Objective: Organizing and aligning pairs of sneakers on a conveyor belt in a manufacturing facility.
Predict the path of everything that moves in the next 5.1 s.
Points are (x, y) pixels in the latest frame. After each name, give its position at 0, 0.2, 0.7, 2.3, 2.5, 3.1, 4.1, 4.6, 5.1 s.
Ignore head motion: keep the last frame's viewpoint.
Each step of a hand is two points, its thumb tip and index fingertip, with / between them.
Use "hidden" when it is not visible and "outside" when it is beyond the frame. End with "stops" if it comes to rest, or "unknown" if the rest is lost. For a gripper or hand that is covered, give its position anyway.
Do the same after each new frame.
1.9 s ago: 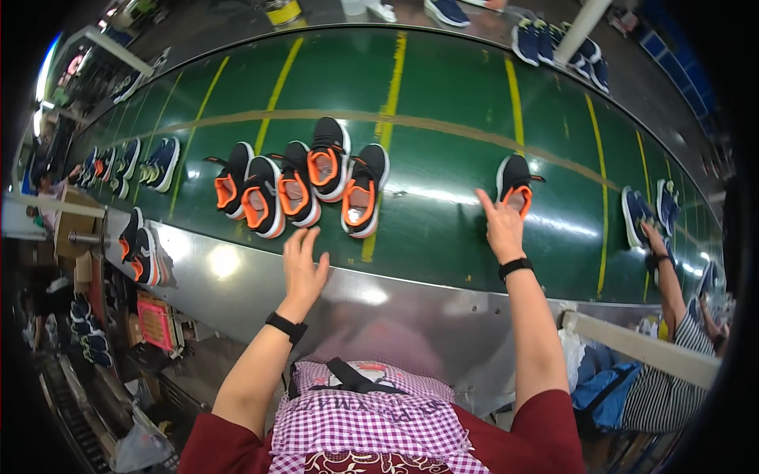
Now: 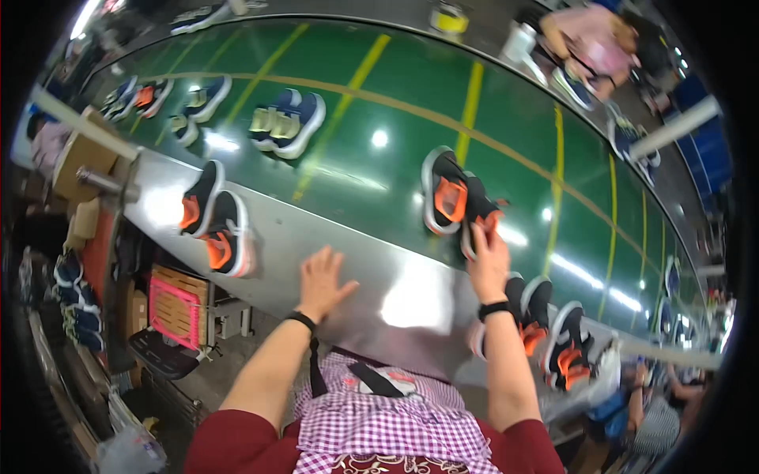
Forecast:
black and orange sneaker: (479, 216) (481, 204) (484, 192) (418, 311) (416, 309) (367, 290) stops
black and orange sneaker: (444, 190) (444, 190) (467, 208) (398, 307) (391, 304) (323, 270) stops
pair of black and orange sneakers: (217, 219) (217, 219) (217, 219) (218, 229) (181, 213) (156, 194) stops
navy and lime sneaker: (183, 128) (183, 128) (183, 128) (183, 128) (183, 128) (183, 128) (206, 110) (216, 107) (216, 107)
pair of navy and lime sneakers: (288, 123) (288, 123) (288, 123) (288, 123) (288, 123) (288, 123) (288, 123) (307, 125) (311, 129)
left hand: (355, 283)/(339, 254) (358, 287)/(343, 257) (360, 289)/(346, 260) (222, 267)/(211, 255) (188, 238)/(177, 231) (162, 212)/(157, 196) (208, 136)/(202, 126) (208, 169)/(208, 151) (211, 196)/(213, 182)
right hand: (472, 253)/(467, 224) (487, 246)/(480, 211) (450, 240)/(462, 219) (360, 346)/(386, 327) (356, 346)/(385, 326) (286, 300)/(295, 277) (260, 236)/(280, 219) (300, 170)/(309, 146) (306, 166)/(312, 144)

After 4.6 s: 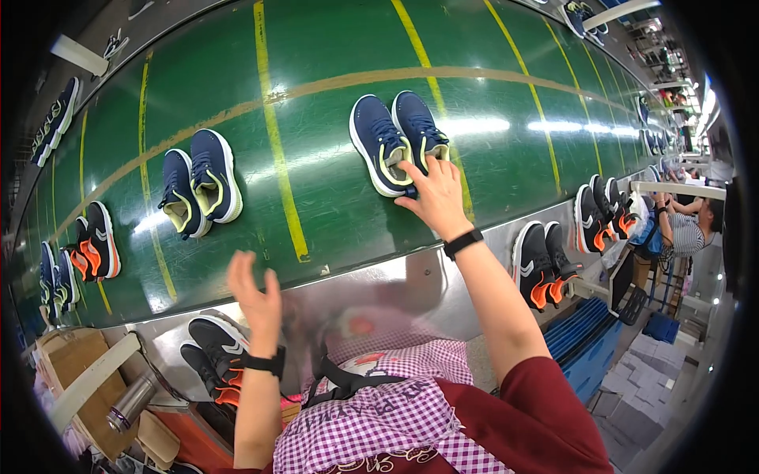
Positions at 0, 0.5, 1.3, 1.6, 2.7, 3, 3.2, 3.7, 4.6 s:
black and orange sneaker: (83, 248) (83, 248) (88, 252) (89, 251) (316, 318) (329, 321) stops
black and orange sneaker: (101, 239) (101, 239) (108, 239) (111, 236) (357, 287) (389, 296) (395, 303) (395, 307) (402, 311)
left hand: (269, 275)/(251, 257) (305, 299)/(294, 283) (124, 275)/(101, 260) (124, 268)/(111, 261) (371, 343)/(361, 327) (415, 354)/(425, 339) (407, 315)/(415, 299) (400, 327)/(405, 315) (402, 339)/(409, 319)
right hand: (406, 195)/(407, 164) (408, 186)/(408, 159) (385, 314)/(384, 263) (382, 314)/(382, 263) (371, 306)/(376, 270) (396, 301)/(399, 268) (407, 306)/(408, 279) (408, 311)/(405, 284) (410, 288)/(417, 299)

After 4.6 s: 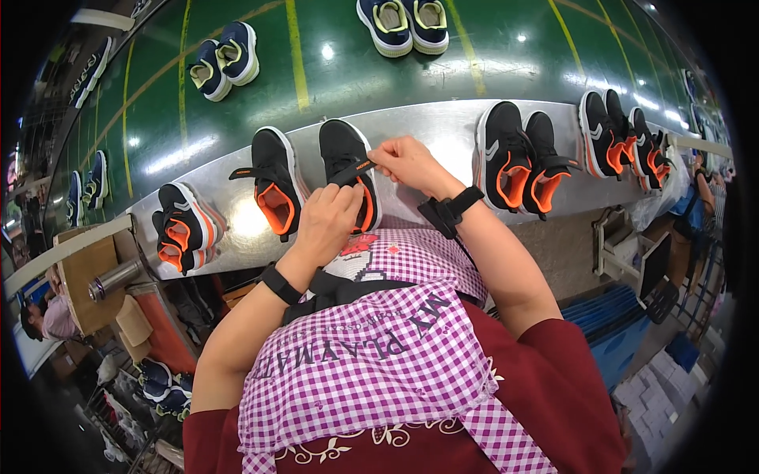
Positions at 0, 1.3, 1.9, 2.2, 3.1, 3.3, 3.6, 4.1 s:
black and orange sneaker: (276, 181) (276, 181) (279, 176) (284, 174) (315, 165) (316, 163) (315, 163) (321, 165)
black and orange sneaker: (350, 173) (344, 177) (342, 178) (373, 149) (360, 156) stops
left hand: (350, 212)/(359, 186) (344, 190)/(360, 180) (310, 231)/(312, 217) (282, 190)/(263, 170) (329, 181)/(326, 176) (341, 182)/(338, 177) (341, 183)/(336, 179) (340, 190)/(335, 190)
right hand: (367, 154)/(377, 171) (381, 173)/(379, 185) (373, 194)/(373, 188) (410, 163)/(413, 159) (339, 161)/(352, 165) (340, 173)/(342, 167) (341, 176)/(340, 166) (344, 185)/(343, 165)

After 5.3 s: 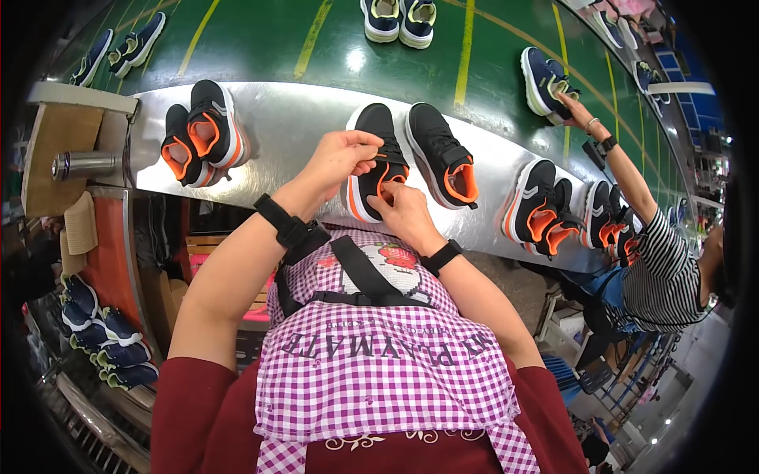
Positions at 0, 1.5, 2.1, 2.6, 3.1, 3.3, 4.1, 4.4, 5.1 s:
black and orange sneaker: (530, 203) (530, 203) (530, 203) (530, 203) (530, 203) (530, 203) (530, 203) (530, 203) (427, 161)
black and orange sneaker: (375, 160) (382, 126) (390, 118) (387, 126) (403, 136) (411, 137) (545, 76) (569, 83) (569, 83)
black and orange sneaker: (441, 155) (441, 155) (441, 155) (441, 155) (444, 161) (453, 156) (570, 99) (587, 112) (587, 112)
left hand: (376, 149)/(381, 146) (390, 151)/(391, 135) (390, 146)/(399, 139) (364, 150)/(358, 119) (381, 156)/(379, 132) (388, 162)/(387, 140) (355, 196)/(338, 148) (351, 184)/(337, 137) (414, 125)/(409, 99)
right hand: (372, 199)/(384, 203) (373, 178)/(373, 161) (359, 166)/(358, 153) (384, 183)/(389, 171) (389, 198)/(395, 175) (397, 197)/(416, 179) (549, 108)/(562, 89) (593, 198)/(593, 189) (414, 210)/(426, 205)

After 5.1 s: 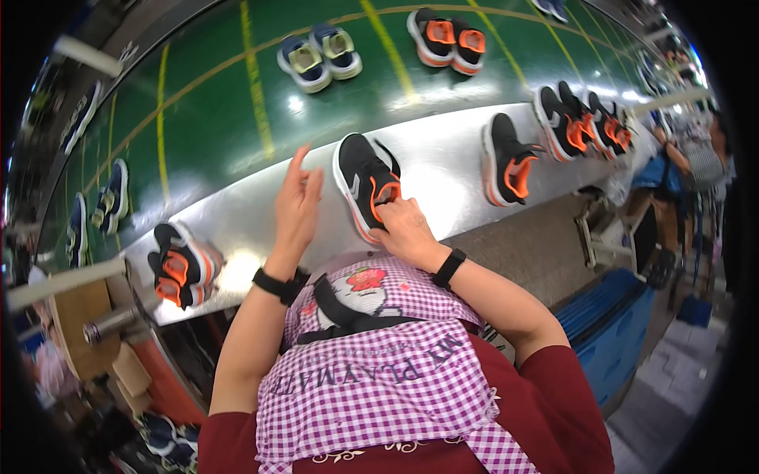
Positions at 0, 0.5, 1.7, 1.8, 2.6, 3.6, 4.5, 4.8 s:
black and orange sneaker: (506, 160) (506, 160) (506, 160) (506, 160) (506, 160) (493, 153) (425, 166) (359, 189)
black and orange sneaker: (366, 186) (361, 189) (349, 193) (350, 192) (325, 196) (313, 215) (247, 233) (251, 221)
left hand: (320, 171)/(310, 152) (348, 166)/(349, 169) (355, 200)/(351, 202) (356, 199)/(352, 203) (320, 218)/(310, 221) (299, 239)/(280, 218) (232, 254)/(205, 227) (310, 232)/(314, 208)
right hand: (375, 232)/(382, 222) (351, 228)/(366, 226) (359, 224)/(373, 227) (360, 224)/(373, 227) (332, 235)/(344, 234) (491, 172)/(504, 158) (441, 186)/(449, 162) (372, 213)/(380, 179)

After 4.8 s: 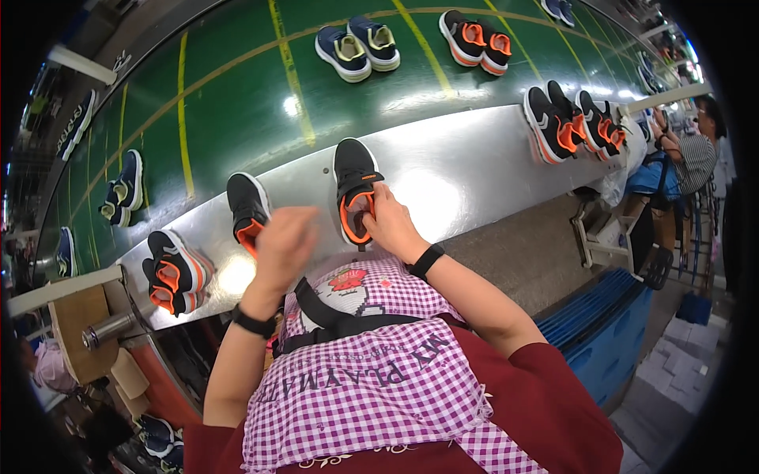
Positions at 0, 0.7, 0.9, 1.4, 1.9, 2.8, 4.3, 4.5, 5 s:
black and orange sneaker: (357, 192) (348, 200) (347, 203) (348, 202) (345, 204) (326, 208) (352, 198) (338, 190) (308, 197)
black and orange sneaker: (250, 213) (250, 213) (250, 213) (250, 213) (250, 213) (250, 213) (237, 232) (242, 231) (249, 229)
left hand: (310, 232)/(314, 210) (341, 211)/(352, 196) (353, 228)/(358, 211) (346, 236)/(361, 211) (343, 235)/(354, 212) (304, 241)/(310, 207) (275, 266)/(258, 252) (262, 244)/(243, 231) (264, 240)/(261, 228)
right hand: (369, 214)/(377, 183) (368, 214)/(370, 192) (367, 227)/(366, 198) (357, 167)/(365, 192) (363, 198)/(368, 214) (336, 237)/(361, 188) (377, 207)/(376, 192) (363, 197)/(361, 178) (282, 271)/(279, 251)

